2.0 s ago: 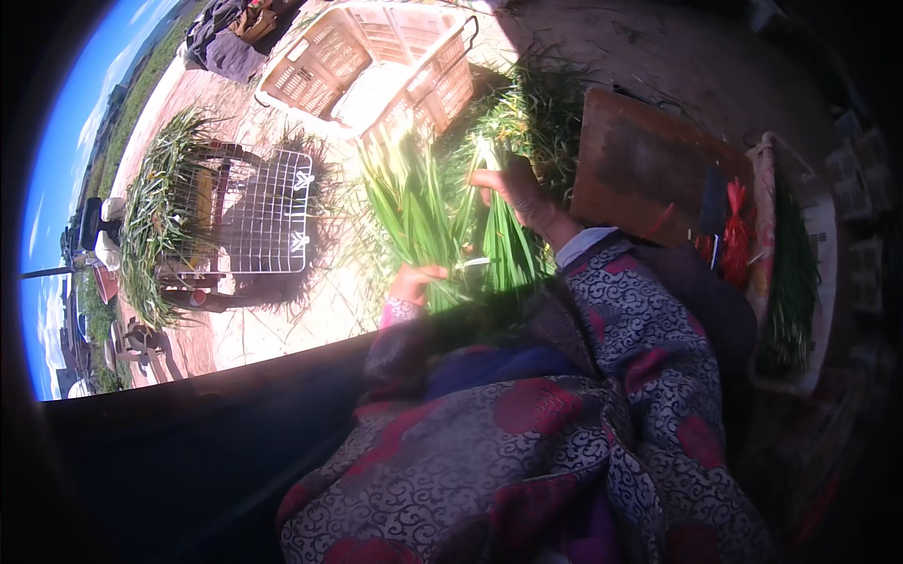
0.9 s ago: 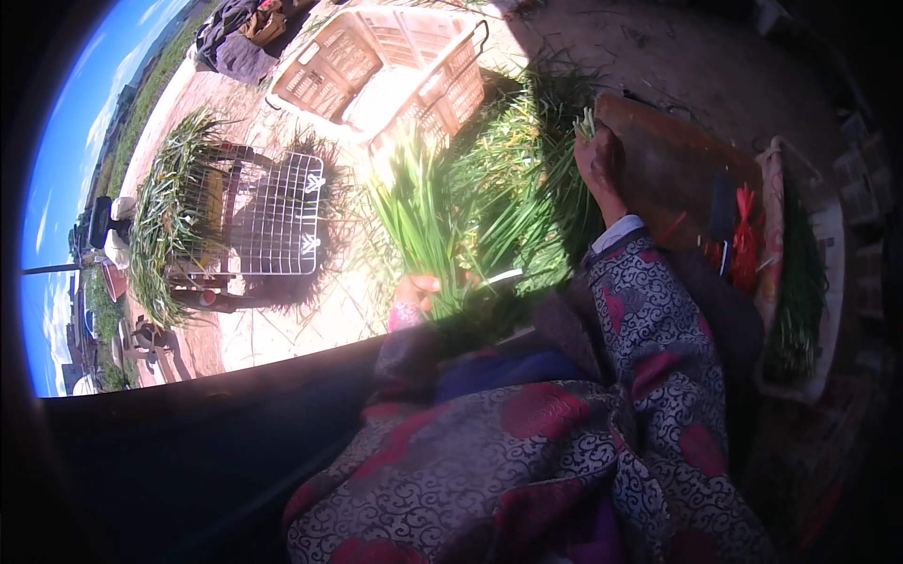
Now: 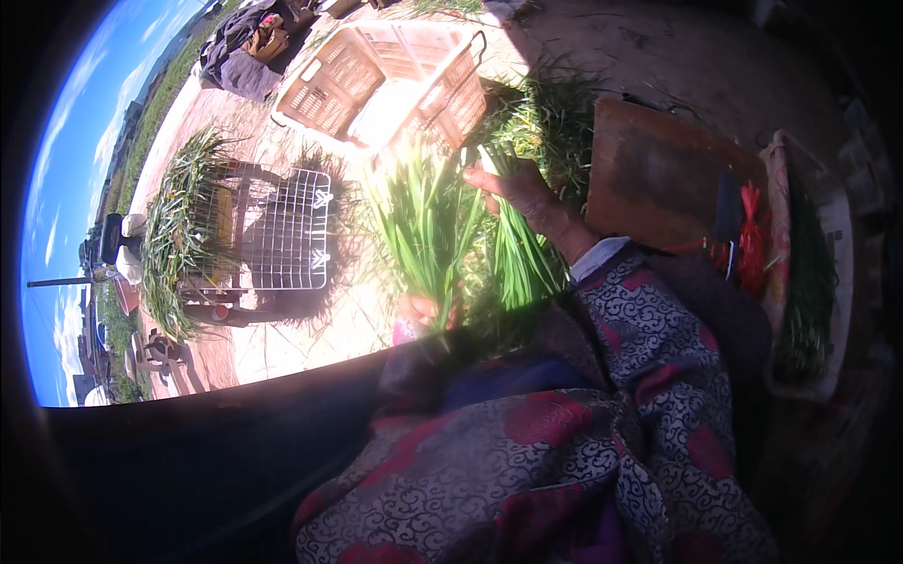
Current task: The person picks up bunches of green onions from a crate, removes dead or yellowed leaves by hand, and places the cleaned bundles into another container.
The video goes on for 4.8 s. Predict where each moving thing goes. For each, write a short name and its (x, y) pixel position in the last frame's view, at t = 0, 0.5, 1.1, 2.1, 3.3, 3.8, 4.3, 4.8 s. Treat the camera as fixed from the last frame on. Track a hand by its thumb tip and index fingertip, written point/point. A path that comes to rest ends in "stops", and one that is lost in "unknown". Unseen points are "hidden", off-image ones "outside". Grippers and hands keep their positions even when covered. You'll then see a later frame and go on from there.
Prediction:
aligned bundle of green onions: (516, 243) (546, 232) (525, 245) (581, 215) (538, 236) (575, 200) (542, 243) (527, 243)
left hand: (422, 304)/(453, 274) (427, 300)/(455, 270) (427, 302)/(460, 288) (426, 292)/(435, 288) (427, 289)/(446, 269) (433, 290)/(456, 260) (427, 287)/(454, 267) (432, 297)/(464, 287)
right hand: (471, 180)/(477, 175) (516, 173)/(526, 175) (477, 183)/(483, 190) (584, 161)/(596, 158) (509, 171)/(510, 173) (560, 141)/(569, 137) (526, 206)/(530, 204) (494, 173)/(493, 170)

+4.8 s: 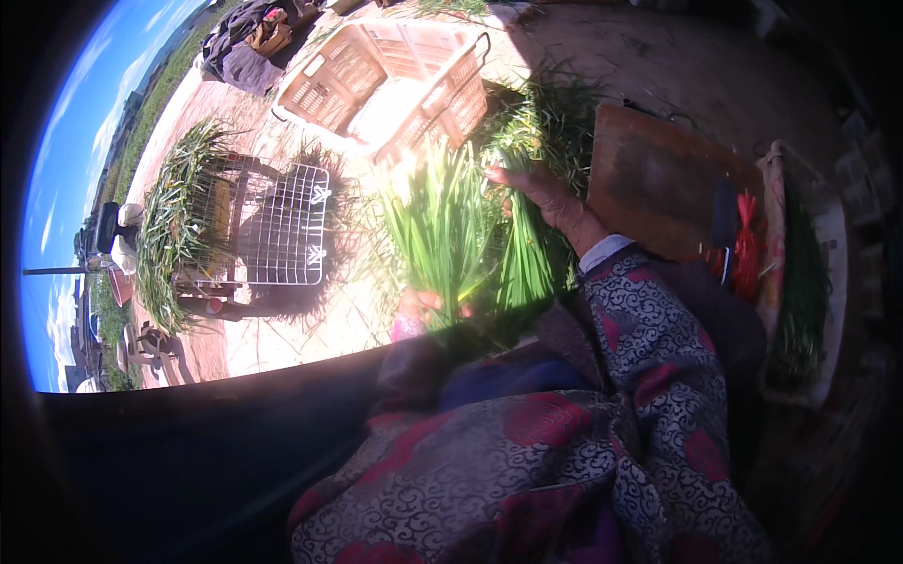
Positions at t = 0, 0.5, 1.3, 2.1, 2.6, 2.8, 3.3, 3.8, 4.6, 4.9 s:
loose bunch of green onions: (440, 247) (432, 243) (418, 245) (438, 248) (435, 249) (435, 251) (434, 250) (423, 244) (435, 242) (443, 243)
aligned bundle of green onions: (525, 243) (559, 222) (572, 224) (543, 240) (543, 237) (548, 239) (548, 241) (555, 233) (531, 239) (535, 241)
left hand: (429, 295)/(461, 286) (432, 286)/(467, 277) (422, 293)/(447, 254) (432, 288)/(444, 287) (418, 285)/(430, 289) (418, 286)/(430, 290) (419, 285)/(430, 289) (418, 282)/(430, 284) (427, 276)/(443, 274) (436, 278)/(452, 274)
right hand: (494, 172)/(494, 169) (559, 160)/(558, 163) (560, 171)/(575, 168) (513, 184)/(523, 171) (507, 188)/(506, 173) (512, 203)/(508, 179) (510, 206)/(507, 191) (527, 178)/(533, 179) (505, 189)/(496, 181) (498, 182)/(506, 180)

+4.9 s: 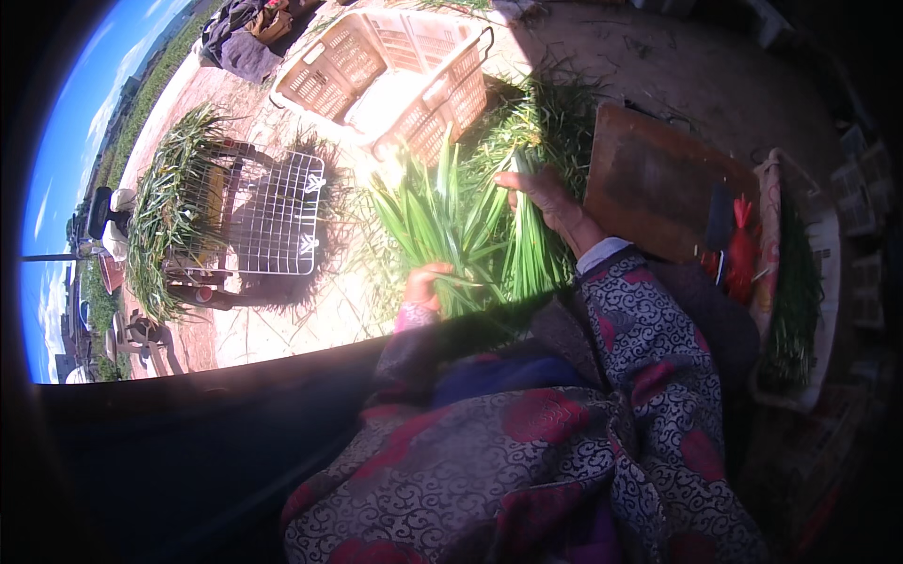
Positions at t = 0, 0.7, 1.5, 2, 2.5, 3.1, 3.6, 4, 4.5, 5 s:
loose bunch of green onions: (437, 237) (392, 241) (446, 232) (408, 235) (432, 226) (430, 234) (428, 237) (418, 240) (433, 236) (421, 238)
aligned bundle of green onions: (532, 237) (567, 214) (541, 228) (576, 202) (531, 238) (541, 230) (546, 221) (569, 204) (511, 248) (557, 211)
left hand: (430, 272)/(445, 268) (415, 274)/(423, 241) (467, 270)/(468, 254) (419, 267)/(428, 248) (452, 260)/(455, 236) (451, 267)/(454, 254) (446, 272)/(449, 256) (437, 271)/(449, 241) (450, 278)/(464, 250) (436, 277)/(458, 253)
right hand: (496, 177)/(504, 175) (534, 159)/(544, 149) (511, 164)/(516, 164) (569, 144)/(583, 145) (500, 180)/(500, 177) (510, 164)/(514, 165) (522, 158)/(530, 149) (564, 144)/(575, 138) (469, 206)/(472, 206) (538, 153)/(550, 146)

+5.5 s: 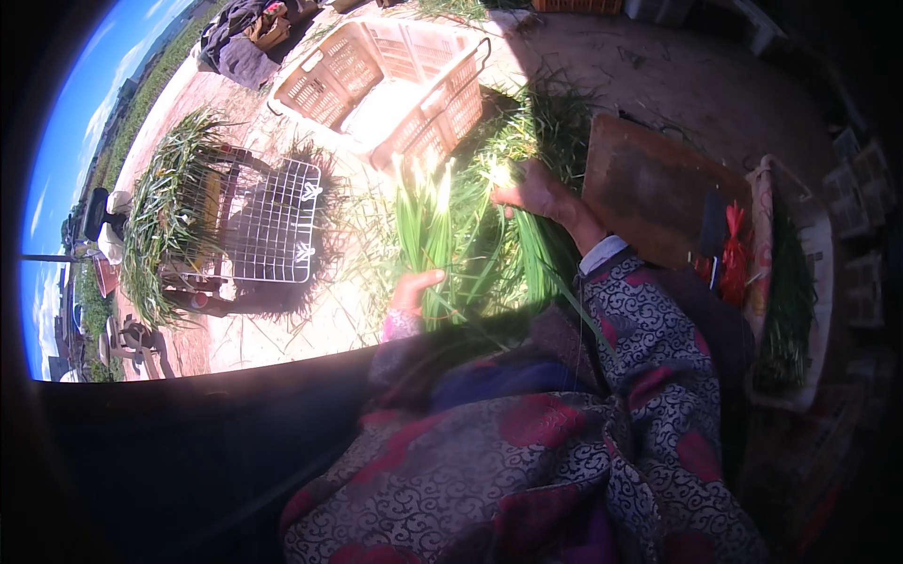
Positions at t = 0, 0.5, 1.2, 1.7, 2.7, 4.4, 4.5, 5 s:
loose bunch of green onions: (425, 237) (426, 236) (429, 241) (421, 238) (448, 226) (448, 222) (439, 219) (446, 222)
aligned bundle of green onions: (536, 240) (570, 219) (557, 227) (519, 240) (517, 259) (530, 260) (535, 253) (516, 252)
left hand: (440, 273)/(446, 265) (440, 273)/(440, 269) (435, 280)/(441, 266) (431, 278)/(440, 266) (469, 248)/(475, 237) (465, 245)/(467, 240) (459, 240)/(462, 237) (464, 240)/(472, 240)
right hand: (497, 192)/(508, 193) (560, 167)/(569, 154) (563, 179)/(569, 170) (495, 181)/(496, 175) (481, 218)/(483, 216) (492, 223)/(494, 218) (506, 204)/(514, 195) (496, 202)/(502, 185)

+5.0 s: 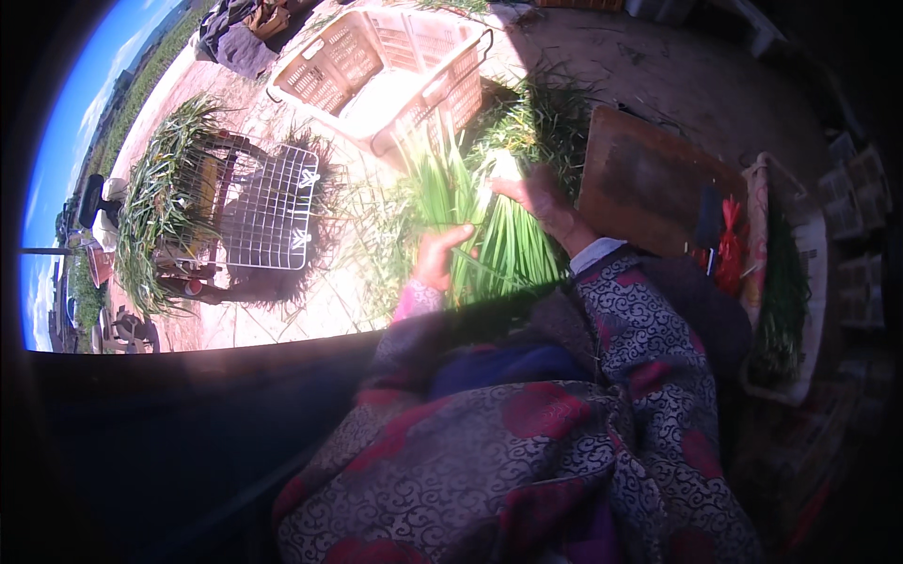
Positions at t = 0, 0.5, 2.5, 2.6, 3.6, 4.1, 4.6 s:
loose bunch of green onions: (446, 207) (445, 215) (377, 251) (379, 249) (423, 216) (390, 206) (471, 174)
aligned bundle of green onions: (515, 237) (553, 207) (578, 204) (582, 203) (553, 222) (586, 120) (580, 118)
left hand: (464, 225)/(472, 226) (456, 233)/(465, 218) (386, 232)/(391, 226) (374, 232)/(380, 226) (440, 223)/(434, 211) (411, 209)/(409, 206) (491, 199)/(486, 181)
right hand: (496, 188)/(501, 171) (551, 143)/(557, 145) (586, 149)/(603, 141) (590, 147)/(606, 139) (540, 173)/(543, 163) (612, 72)/(616, 77) (619, 61)/(626, 64)

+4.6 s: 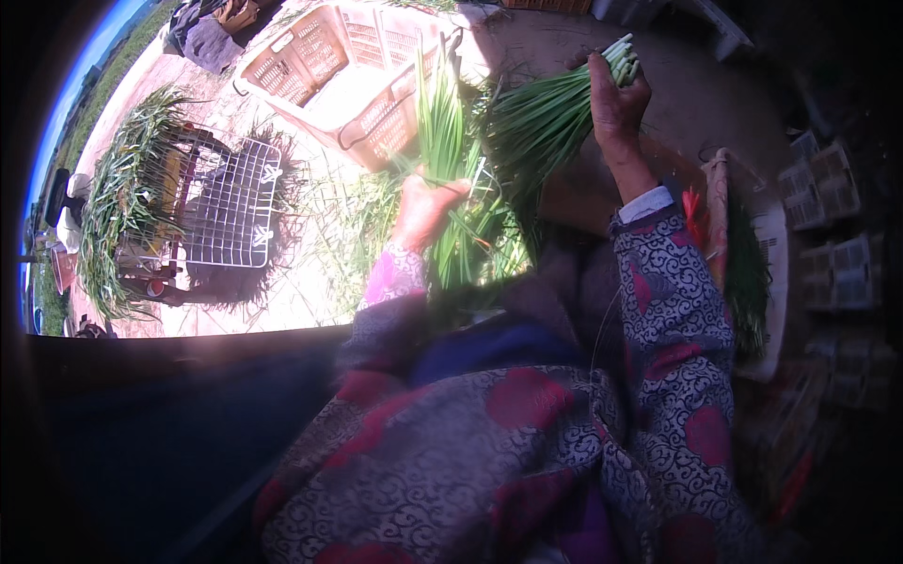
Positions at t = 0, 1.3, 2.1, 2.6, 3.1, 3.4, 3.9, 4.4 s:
loose bunch of green onions: (444, 162) (409, 191) (410, 194) (398, 199) (413, 205) (404, 209) (420, 213) (425, 219)
aligned bundle of green onions: (553, 110) (580, 310) stops
small handful of green onions: hidden (457, 175) (463, 184) (463, 199) (463, 211) (475, 207) (495, 199) (471, 203)
left hand: (465, 186)/(459, 169) (429, 205)/(428, 195) (436, 214)/(428, 207) (420, 226)/(415, 216) (431, 236)/(428, 220) (425, 234)/(419, 213) (426, 223)/(429, 219) (423, 216)/(437, 214)
right hand: (594, 58)/(600, 61) (468, 171)/(470, 171) (462, 174)/(470, 183) (541, 152)/(538, 138) (462, 185)/(469, 189) (550, 157)/(552, 156) (487, 145)/(478, 153) (461, 174)/(478, 183)

